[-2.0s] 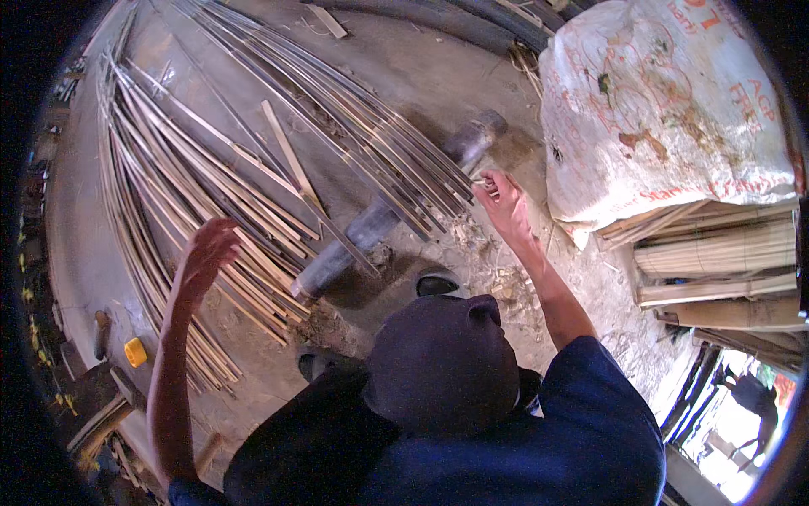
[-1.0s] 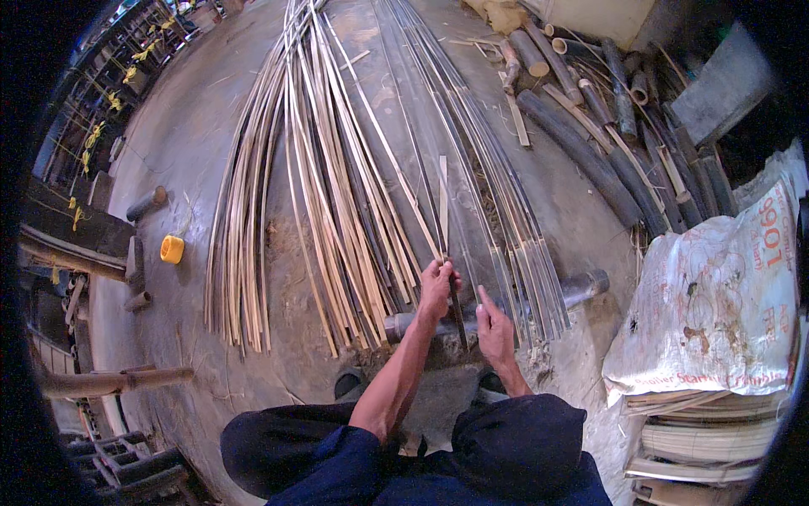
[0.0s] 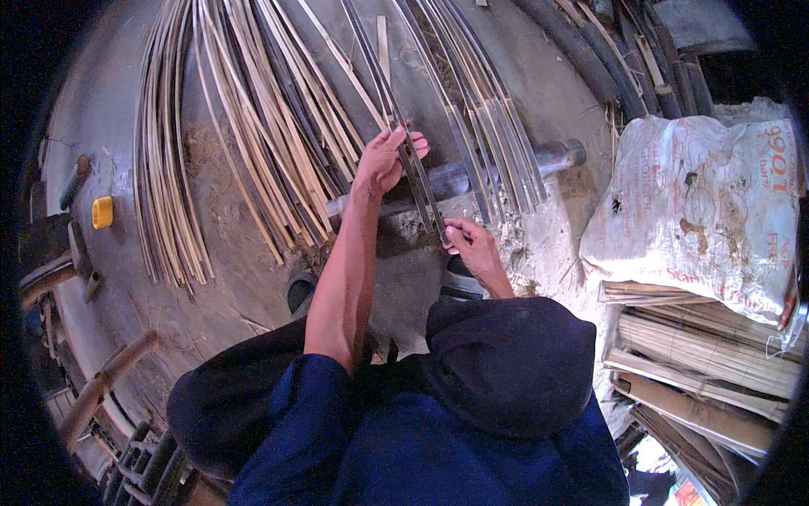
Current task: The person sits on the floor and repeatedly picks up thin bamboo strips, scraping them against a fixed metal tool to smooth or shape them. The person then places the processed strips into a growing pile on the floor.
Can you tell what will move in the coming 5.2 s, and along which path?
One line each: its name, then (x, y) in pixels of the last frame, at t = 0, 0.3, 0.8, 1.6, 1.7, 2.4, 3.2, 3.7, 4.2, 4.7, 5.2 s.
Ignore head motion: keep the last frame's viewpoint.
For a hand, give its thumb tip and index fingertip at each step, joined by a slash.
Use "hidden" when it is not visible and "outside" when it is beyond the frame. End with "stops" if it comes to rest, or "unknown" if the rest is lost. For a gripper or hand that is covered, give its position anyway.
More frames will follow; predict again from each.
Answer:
dark bamboo strip: (386, 89) (387, 93) (365, 57) (376, 68) stops
dark bamboo strip: hidden hidden hidden hidden hidden hidden hidden hidden (458, 61) (460, 78) (453, 29)
left hand: (400, 127)/(410, 126) (397, 127)/(407, 123) (397, 125)/(404, 123) (394, 132)/(359, 116) (393, 132)/(359, 114) (398, 133)/(381, 109) (422, 138)/(410, 114) (467, 139)/(442, 126) (469, 131)/(464, 133) (467, 131)/(461, 133) (482, 152)/(466, 117)
right hand: (449, 228)/(445, 220) (437, 220)/(433, 216) (429, 211)/(432, 206) (499, 242)/(493, 246) (499, 239)/(493, 243) (532, 203)/(539, 204) (524, 213)/(527, 198) (502, 212)/(510, 199) (510, 206)/(508, 201) (515, 199)/(507, 198) (517, 145)/(508, 157)

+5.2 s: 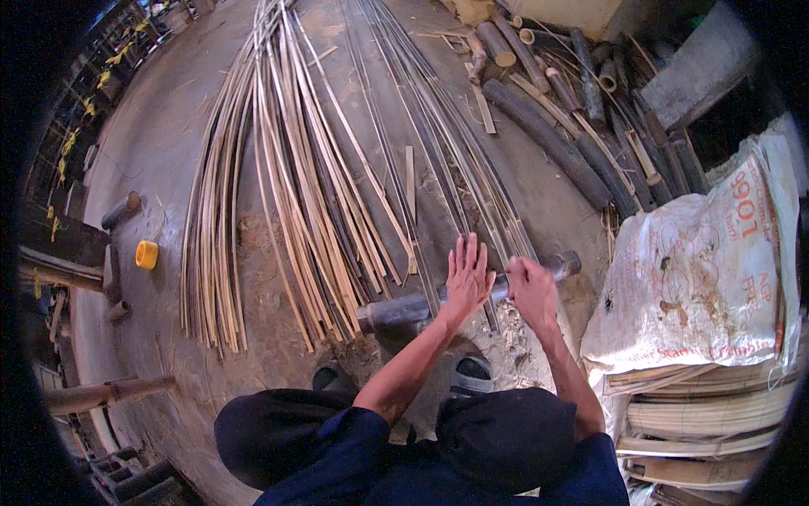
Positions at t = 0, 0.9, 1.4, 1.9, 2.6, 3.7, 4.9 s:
dark bamboo strip: (465, 164) (410, 167) (410, 177) (420, 231) (420, 230) hidden hidden
dark bamboo strip: hidden hidden hidden hidden (471, 239) (443, 184) (415, 168)
left hand: (491, 269)/(477, 239) (428, 250)/(418, 225) stops
right hand: (514, 263)/(508, 274) (464, 316)/(468, 309) (450, 305)/(453, 288) (451, 313)/(451, 291) (500, 324)/(499, 323) (471, 317)/(481, 305) (459, 296)/(461, 280)

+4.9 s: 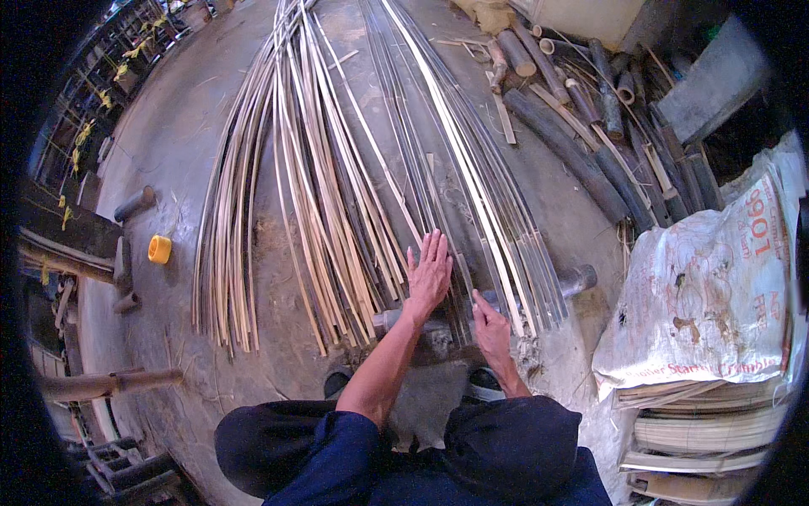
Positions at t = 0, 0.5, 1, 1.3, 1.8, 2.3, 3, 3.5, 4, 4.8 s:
dark bamboo strip: (432, 177) (432, 206) (443, 236) (441, 236) hidden hidden hidden hidden hidden hidden
dark bamboo strip: hidden hidden hidden hidden (500, 232) (503, 233) (489, 174) (502, 216) (500, 199) (485, 146)
left hand: (447, 261)/(440, 238) (452, 262)/(448, 238) (453, 259)/(446, 234) (449, 259)/(443, 234) (446, 257)/(440, 232) (446, 257)/(441, 233) (453, 260)/(445, 235) (448, 259)/(441, 234) (469, 262)/(461, 233) (526, 290)/(534, 254)
right hand: (473, 307)/(475, 291) (469, 304)/(469, 286) (473, 333)/(471, 328) (500, 340)/(504, 335) (535, 332)/(529, 334) (536, 331)/(532, 334) (531, 315)/(541, 303) (536, 328)/(540, 327) (539, 326)/(542, 325) (533, 281)/(528, 286)

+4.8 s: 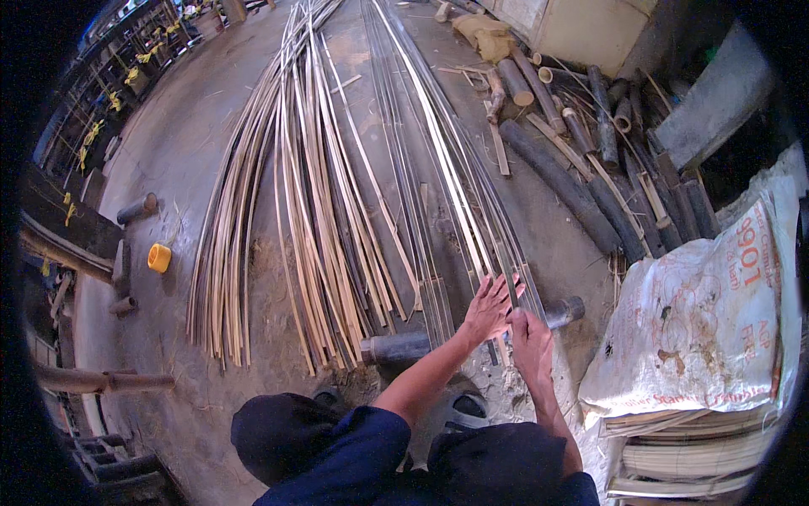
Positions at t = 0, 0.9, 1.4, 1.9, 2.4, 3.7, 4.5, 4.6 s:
dark bamboo strip: (470, 177) (427, 202) (433, 272) (439, 268) hidden hidden hidden hidden
dark bamboo strip: hidden hidden hidden hidden (489, 265) (448, 188) (406, 195) (412, 192)
left hand: (510, 319)/(519, 284) (433, 284)/(428, 259) (441, 284)/(432, 258) (441, 283)/(436, 258) (436, 281)/(431, 256) (493, 308)/(491, 281) (414, 250)/(422, 251) (420, 247)/(425, 248)
right hand: (514, 312)/(509, 317) (455, 333)/(456, 318) (472, 354)/(470, 345) (462, 359)/(462, 354) (528, 360)/(530, 359) (498, 332)/(502, 340) (440, 333)/(445, 318) (434, 340)/(440, 318)

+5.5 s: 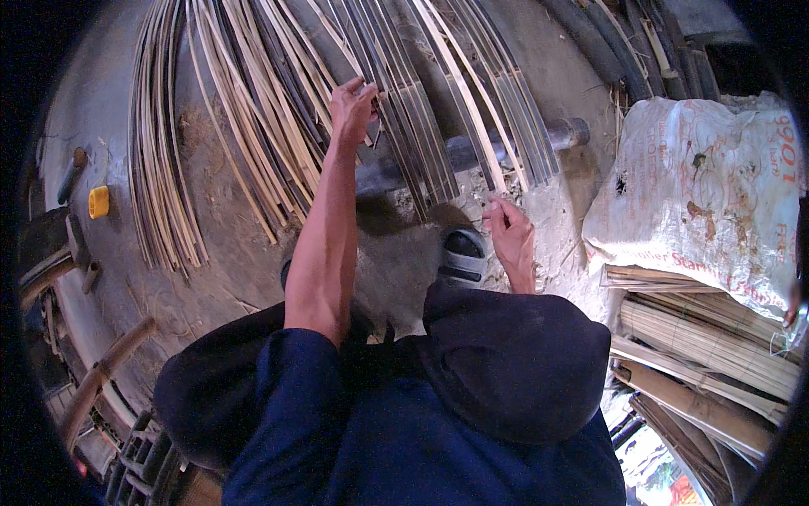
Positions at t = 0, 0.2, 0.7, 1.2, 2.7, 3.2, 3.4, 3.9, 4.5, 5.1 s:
dark bamboo strip: hidden hidden hidden hidden hidden hidden hidden hidden (492, 63) (446, 9)
left hand: (373, 85)/(360, 78) (372, 79)/(356, 75) (369, 79)/(354, 75) (375, 67)/(377, 74) (383, 92)/(383, 103) (386, 90)/(379, 100) (385, 89)/(376, 92) (382, 89)/(376, 94) (433, 105)/(418, 74) (436, 116)/(417, 77)
right hand: (493, 203)/(489, 197) (480, 219)/(475, 214) (468, 223)/(465, 219) (424, 177)/(423, 187) (417, 169)/(414, 156) (432, 213)/(426, 222) (426, 207)/(420, 216) (423, 210)/(417, 219) (529, 183)/(539, 181) (494, 145)/(490, 151)

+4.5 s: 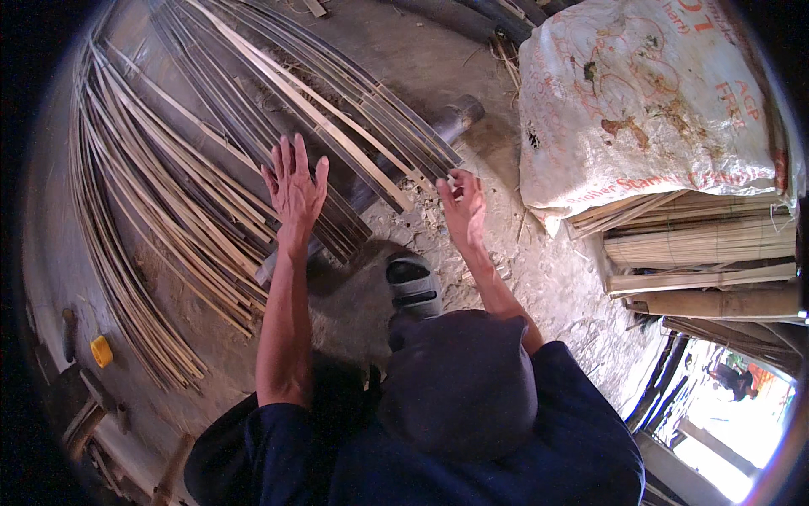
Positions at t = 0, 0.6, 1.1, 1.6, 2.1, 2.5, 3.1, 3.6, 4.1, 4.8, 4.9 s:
dark bamboo strip: (354, 91) (284, 69) (256, 98) (275, 109) (302, 140) (298, 147) (288, 130) (282, 125) hidden hidden hidden
right hand: (442, 184)/(453, 176) (380, 173)/(383, 177) (361, 195)/(356, 178) (360, 200)/(351, 181) (378, 216)/(375, 209) (371, 221)/(371, 218) (367, 205)/(377, 200) (362, 205)/(359, 187) (360, 211)/(352, 196) (443, 175)/(448, 153) (431, 173)/(435, 158)

